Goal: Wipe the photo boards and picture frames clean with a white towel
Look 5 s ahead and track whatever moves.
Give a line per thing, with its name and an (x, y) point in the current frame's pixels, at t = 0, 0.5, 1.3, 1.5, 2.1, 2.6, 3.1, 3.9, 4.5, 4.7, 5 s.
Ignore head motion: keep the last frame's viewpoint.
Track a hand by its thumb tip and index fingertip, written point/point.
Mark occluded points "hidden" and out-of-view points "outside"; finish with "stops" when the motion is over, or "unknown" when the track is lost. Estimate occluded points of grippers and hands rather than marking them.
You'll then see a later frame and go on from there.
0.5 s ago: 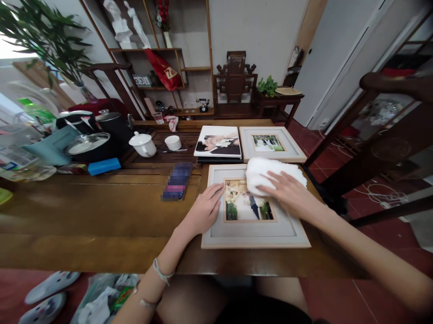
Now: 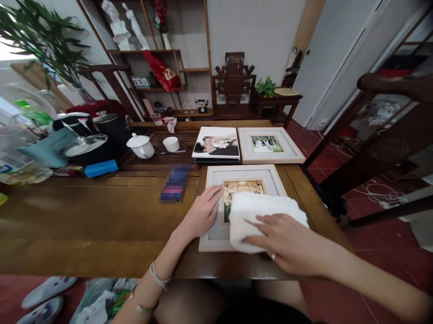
white folded towel: (267, 219) (270, 165) (257, 173) (256, 196) (268, 163) (264, 224) (269, 170) (268, 195) (259, 201) (269, 190) (261, 238)
right hand: (272, 242)/(242, 235) (270, 183)/(251, 173) (263, 192)/(240, 189) (264, 217)/(236, 214) (272, 184)/(254, 172) (271, 254)/(240, 248) (268, 191)/(250, 181) (260, 218)/(238, 206) (248, 225)/(233, 216) (255, 210)/(241, 201) (249, 271)/(232, 257)

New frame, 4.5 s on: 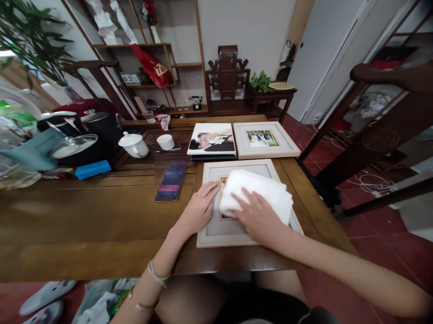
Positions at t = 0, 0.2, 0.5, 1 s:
white folded towel: (256, 195) (265, 184) (259, 231) (280, 202)
right hand: (245, 219)/(230, 211) (252, 204)/(238, 196) (248, 264)/(230, 252) (272, 228)/(250, 217)

